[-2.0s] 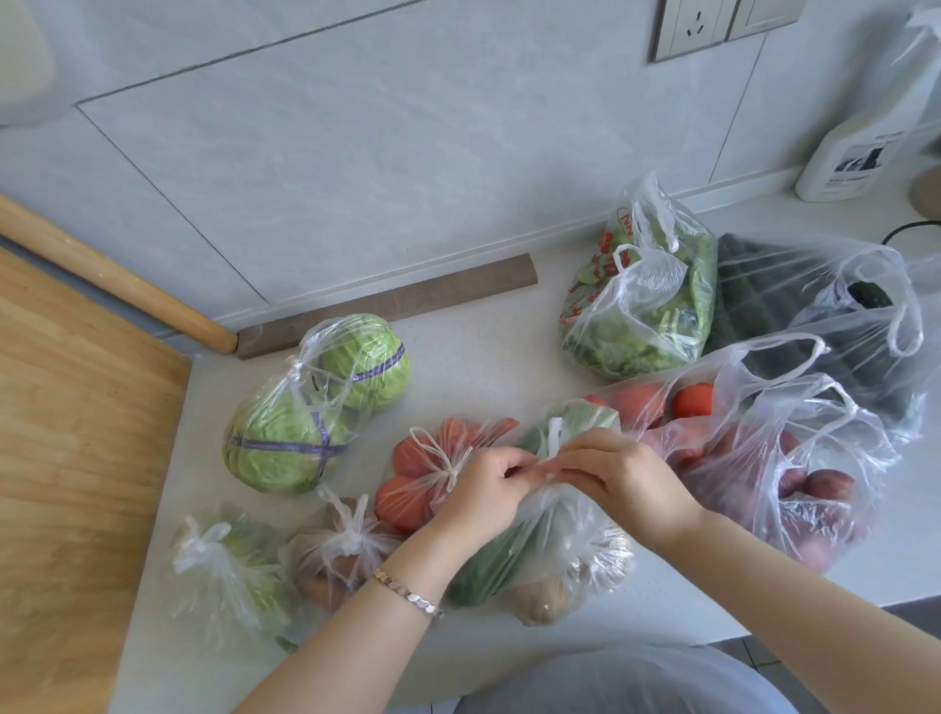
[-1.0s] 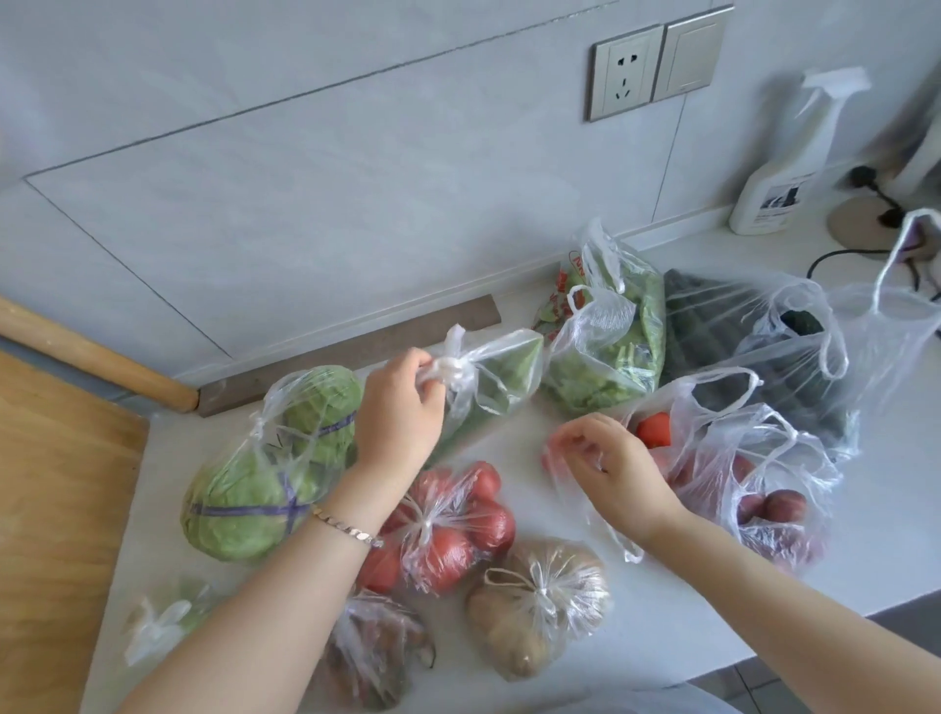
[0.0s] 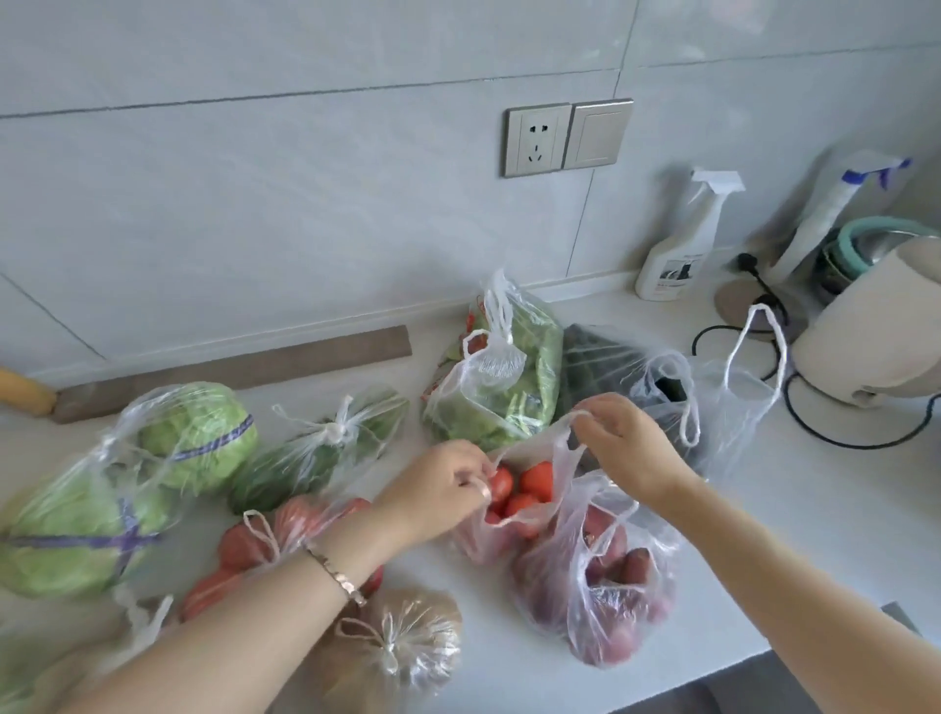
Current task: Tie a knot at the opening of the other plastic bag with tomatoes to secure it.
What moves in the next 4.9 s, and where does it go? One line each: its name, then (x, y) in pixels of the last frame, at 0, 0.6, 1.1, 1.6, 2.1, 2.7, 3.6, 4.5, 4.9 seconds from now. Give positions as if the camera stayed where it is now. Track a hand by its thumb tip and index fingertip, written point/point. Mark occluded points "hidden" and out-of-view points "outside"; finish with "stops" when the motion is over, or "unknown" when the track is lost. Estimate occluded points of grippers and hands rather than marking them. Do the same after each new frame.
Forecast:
smaller clear bag of tomatoes: (512, 501) (500, 500) (471, 505) (471, 520) (476, 520) (458, 515) (479, 517) (470, 531) (470, 533)
left hand: (484, 483)/(494, 504) (425, 456)/(407, 457) (447, 476)/(454, 462) (477, 478)/(477, 470) (468, 472)/(464, 479) (409, 451)/(408, 469) (483, 475)/(479, 485) (450, 439)/(453, 414) (469, 500)/(469, 499)
right hand: (575, 412)/(581, 439) (524, 439)/(503, 450) (492, 446)/(478, 436) (466, 475)/(453, 478) (473, 469)/(467, 457) (470, 476)/(474, 508) (470, 437)/(470, 461) (464, 522)/(484, 528) (467, 496)/(465, 520)

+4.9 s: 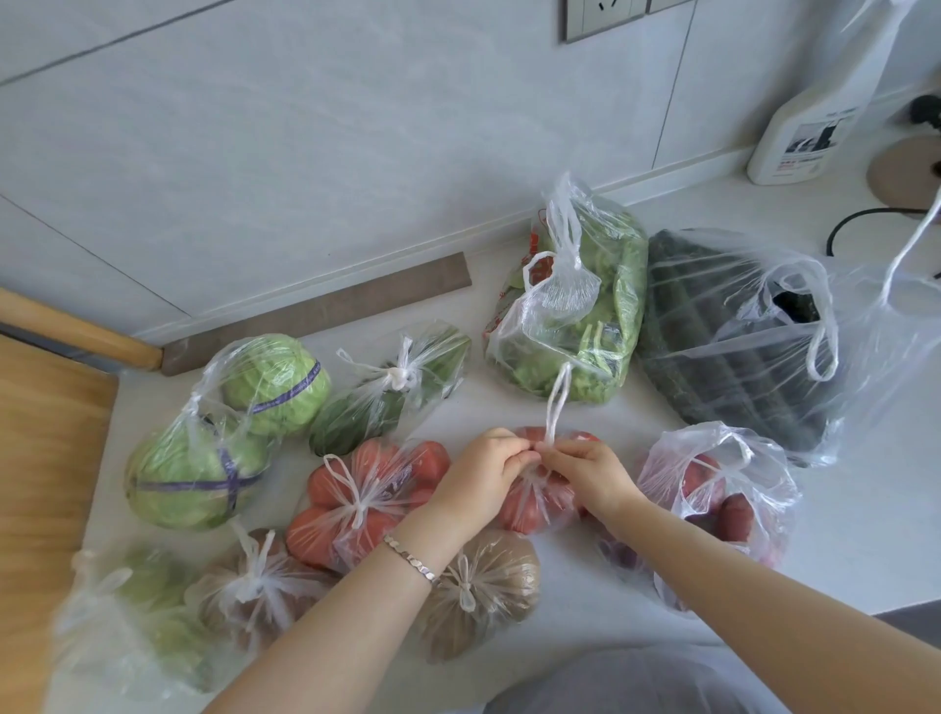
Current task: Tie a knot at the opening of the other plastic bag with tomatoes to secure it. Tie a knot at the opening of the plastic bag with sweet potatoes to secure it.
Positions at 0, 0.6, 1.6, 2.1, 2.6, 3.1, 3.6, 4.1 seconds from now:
smaller clear bag of tomatoes: (537, 486) (533, 489) (539, 486) (533, 489) (535, 487) (518, 478) stops
clear bag of purple-red sweet potatoes: (706, 512) (706, 512) (706, 512) (706, 512) (706, 512) (721, 535) (742, 548) (782, 550)
left hand: (535, 450)/(537, 446) (527, 452)/(531, 457) (523, 455)/(528, 462) (522, 460)/(525, 459) (510, 460)/(514, 471) (707, 513)/(665, 433) (595, 413)/(610, 411) (646, 397)/(616, 438)
right hand: (533, 445)/(532, 470) (527, 452)/(537, 429) (540, 469)/(539, 466) (531, 474)/(527, 474) (542, 493)/(545, 507) (710, 453)/(710, 404) (727, 478)/(763, 512) (756, 407)/(796, 457)

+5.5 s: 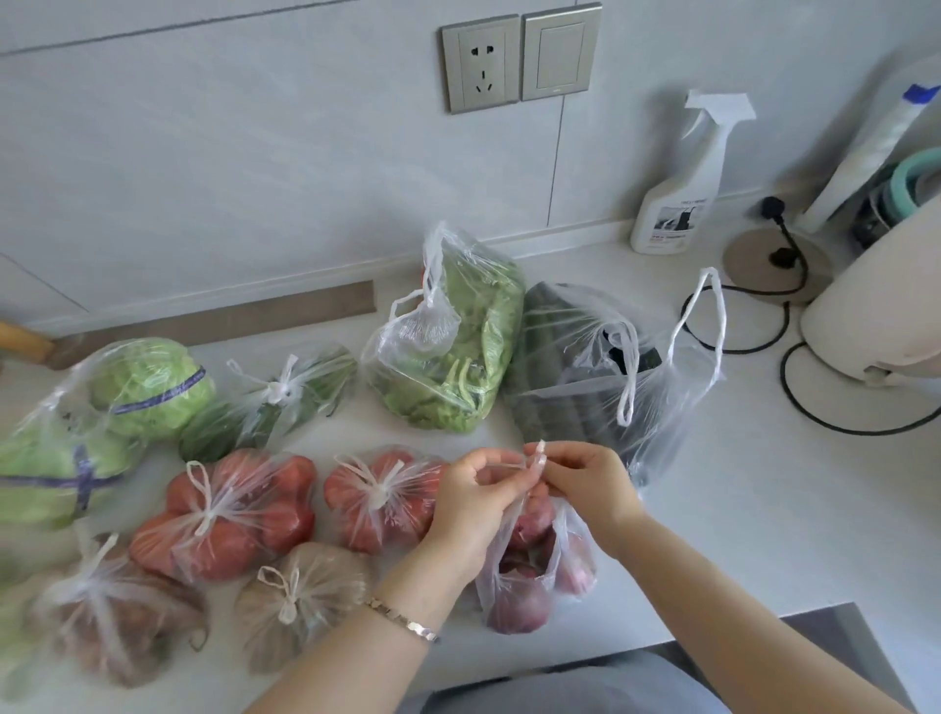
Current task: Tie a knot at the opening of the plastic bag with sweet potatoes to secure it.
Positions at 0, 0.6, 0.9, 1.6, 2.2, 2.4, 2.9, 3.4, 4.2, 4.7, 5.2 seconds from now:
clear bag of purple-red sweet potatoes: (532, 556) (529, 556) (522, 556) (520, 551) (518, 554) (525, 554) (514, 559) stops
left hand: (544, 470)/(531, 454) (544, 483)/(523, 492) (511, 469)/(509, 473) (472, 506)/(456, 530) (471, 480)/(476, 495) (521, 507)/(527, 487) (512, 475)/(516, 480) (515, 458)/(532, 451) (500, 504)/(496, 512) (510, 510)/(507, 515) (503, 512)/(504, 517)
right hand: (530, 461)/(522, 451) (550, 447)/(542, 459) (526, 490)/(505, 490) (580, 482)/(563, 504) (549, 465)/(548, 499) (527, 446)/(523, 475) (512, 500)/(505, 517) (490, 522)/(521, 541) (508, 504)/(504, 528) (510, 504)/(509, 508) (509, 535)/(493, 518)

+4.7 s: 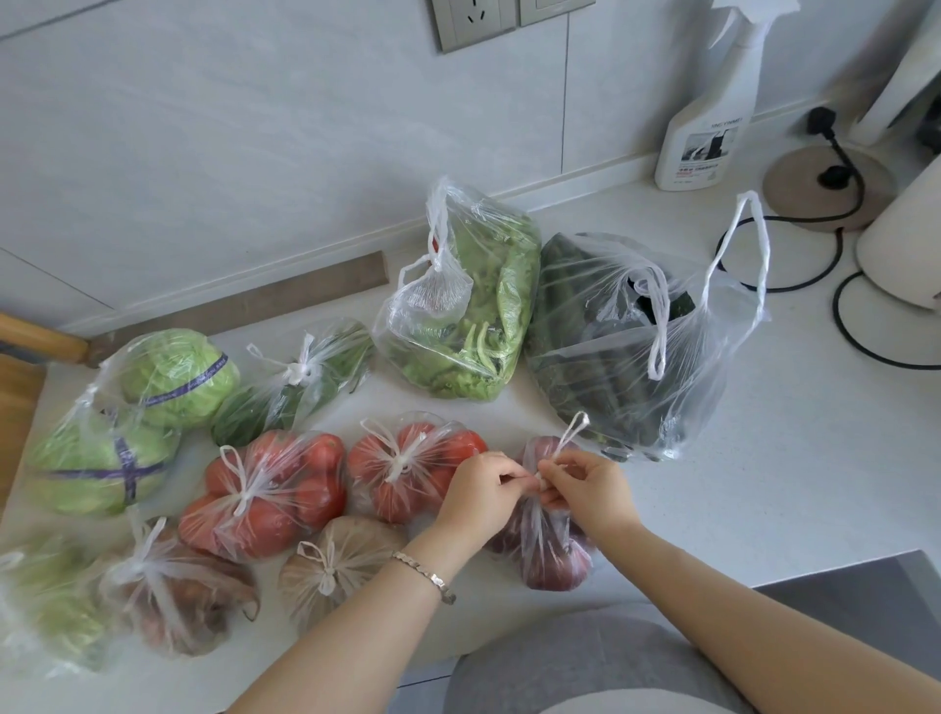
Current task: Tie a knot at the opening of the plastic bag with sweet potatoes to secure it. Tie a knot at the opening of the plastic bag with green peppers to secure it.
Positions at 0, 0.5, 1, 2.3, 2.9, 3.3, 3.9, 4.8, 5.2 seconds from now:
clear bag of light green peppers: (462, 297) (462, 297) (462, 297) (462, 297) (434, 289) (433, 297) (505, 411) (501, 412) (484, 412)
left hand: (538, 475)/(536, 480) (531, 477)/(533, 482) (527, 476)/(529, 482) (450, 341)/(449, 311) (357, 253)/(373, 260) (265, 186)/(273, 207) (470, 323)/(466, 305) (449, 324)/(449, 340) (432, 256)/(419, 272)
right hand: (538, 468)/(538, 473) (539, 499)/(521, 484) (534, 492)/(539, 489) (520, 364)/(513, 366) (442, 180)/(438, 201) (431, 69)/(447, 130) (473, 328)/(461, 340) (480, 360)/(458, 366) (467, 319)/(437, 284)

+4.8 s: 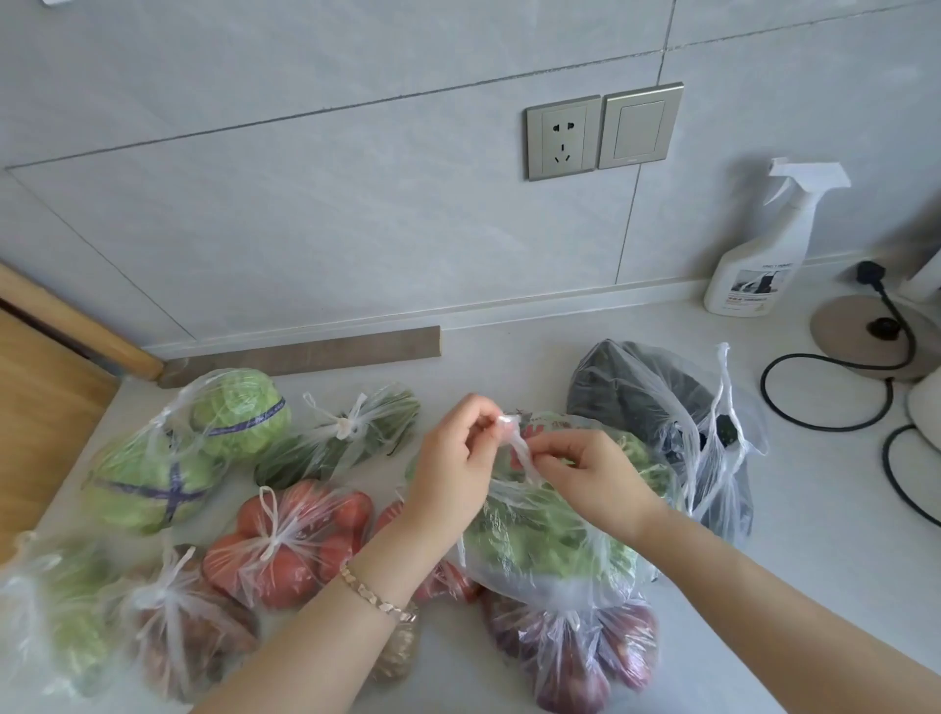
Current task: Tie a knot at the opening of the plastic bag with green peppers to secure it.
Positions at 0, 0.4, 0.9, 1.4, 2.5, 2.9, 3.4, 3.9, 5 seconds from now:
clear bag of light green peppers: (547, 515) (540, 519) (535, 605) (532, 600) (545, 598) (542, 605) (533, 595) stops
left hand: (506, 418)/(504, 434) (505, 361)/(494, 375) (466, 451)/(465, 469) (419, 451)/(424, 466) (515, 426)/(518, 417) (525, 404)/(532, 400) (531, 495)/(531, 501) (525, 488)/(526, 487) (524, 509)/(532, 509)
right hand: (529, 457)/(508, 460) (530, 423)/(510, 390) (580, 459)/(575, 493) (627, 433)/(617, 470) (536, 475)/(533, 510) (505, 504)/(551, 544) (549, 479)/(544, 512) (530, 500)/(533, 466) (549, 527)/(538, 524)

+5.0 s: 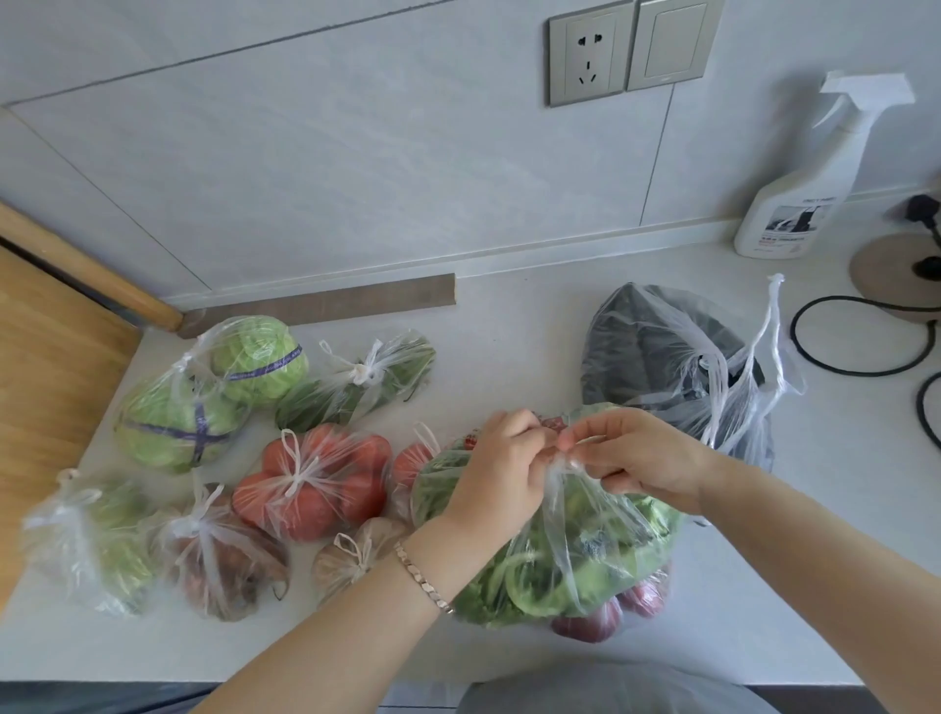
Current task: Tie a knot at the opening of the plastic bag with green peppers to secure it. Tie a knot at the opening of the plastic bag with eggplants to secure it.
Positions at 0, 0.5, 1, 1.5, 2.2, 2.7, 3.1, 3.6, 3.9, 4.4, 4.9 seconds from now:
clear bag of light green peppers: (551, 523) (546, 532) (550, 525) (543, 357) (534, 363) stops
large clear bag of long dark vegetables: (681, 383) (681, 383) (681, 383) (681, 383) (681, 383) (779, 385) (834, 397) (769, 434) (782, 443) (784, 461) (776, 452)
left hand: (541, 446)/(549, 447) (545, 436)/(552, 443) (571, 474)/(545, 453) (474, 323)/(490, 314) (709, 355)/(727, 358) (725, 226)/(710, 262) (737, 280)/(722, 324) (709, 294)/(720, 326) (787, 325)/(811, 344) (794, 375)/(783, 347) (770, 368)/(757, 383)
right hand: (566, 462)/(555, 458) (557, 440)/(561, 453) (574, 444)/(575, 444) (720, 375)/(712, 355) (815, 383)/(865, 378) outside outside (846, 353)/(845, 340) (839, 364)/(860, 359) (766, 363)/(794, 382) (815, 344)/(794, 364)

